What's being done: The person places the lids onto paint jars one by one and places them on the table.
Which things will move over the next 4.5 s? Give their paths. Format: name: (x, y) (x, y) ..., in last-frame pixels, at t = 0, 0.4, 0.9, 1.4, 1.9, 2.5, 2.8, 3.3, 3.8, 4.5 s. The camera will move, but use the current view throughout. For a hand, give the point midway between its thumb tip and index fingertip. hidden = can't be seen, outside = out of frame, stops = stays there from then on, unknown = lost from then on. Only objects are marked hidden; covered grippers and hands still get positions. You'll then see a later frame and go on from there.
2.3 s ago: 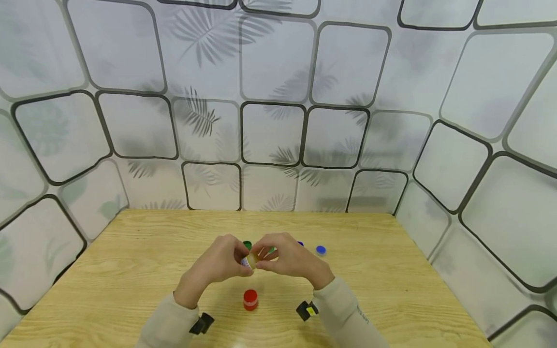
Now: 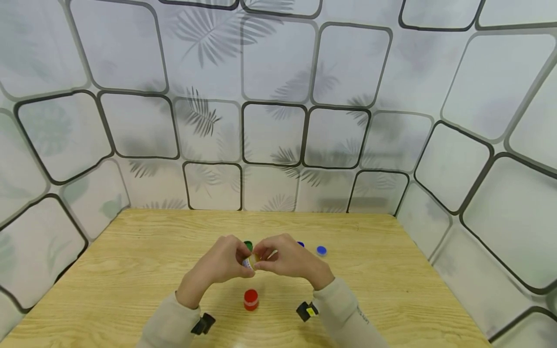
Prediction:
yellow paint jar: (246, 263) (246, 262) (246, 262) (248, 262) (244, 260) (232, 265) (229, 267) stops
yellow jar lid: (252, 261) (253, 260) (253, 260) (255, 260) (251, 258) (234, 262) (230, 264) stops
left hand: (254, 268) (253, 268) (252, 265) (255, 268) (251, 266) (233, 270) (230, 271) (222, 269) (230, 261) (246, 248)
right hand: (252, 262) (252, 262) (252, 262) (254, 263) (254, 257) (260, 253) (263, 252) (266, 251) (268, 249) (269, 248)

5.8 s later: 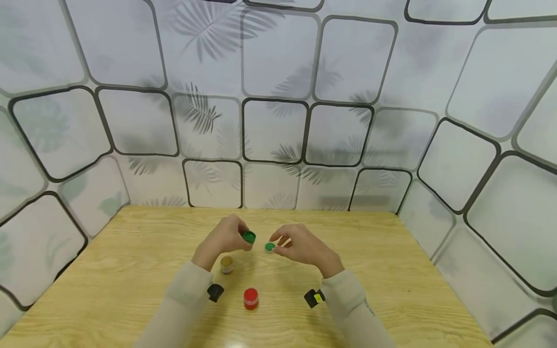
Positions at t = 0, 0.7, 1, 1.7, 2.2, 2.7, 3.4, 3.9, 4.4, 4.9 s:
green paint jar: (248, 238) (243, 248) (243, 249) (247, 249) (247, 249) (247, 252) (251, 259) (251, 265) stops
green jar lid: (270, 246) (270, 246) (269, 247) (273, 250) (272, 250) (271, 243) (261, 254) (259, 260) (258, 266) (258, 265)
left hand: (250, 243) (246, 253) (247, 255) (251, 254) (250, 254) (250, 255) (256, 265) (255, 271) (257, 275) (257, 276)
right hand: (271, 247) (265, 247) (264, 249) (270, 253) (268, 251) (266, 246) (258, 258) (257, 264) stops

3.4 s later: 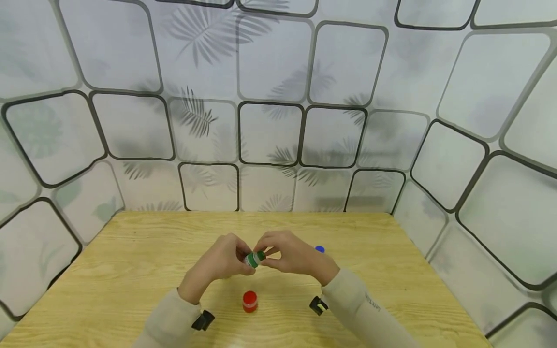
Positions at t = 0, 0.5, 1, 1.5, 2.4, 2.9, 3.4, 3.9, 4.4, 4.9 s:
green jar lid: (260, 255) (259, 261) stops
left hand: (254, 266) (254, 273) (256, 276) stops

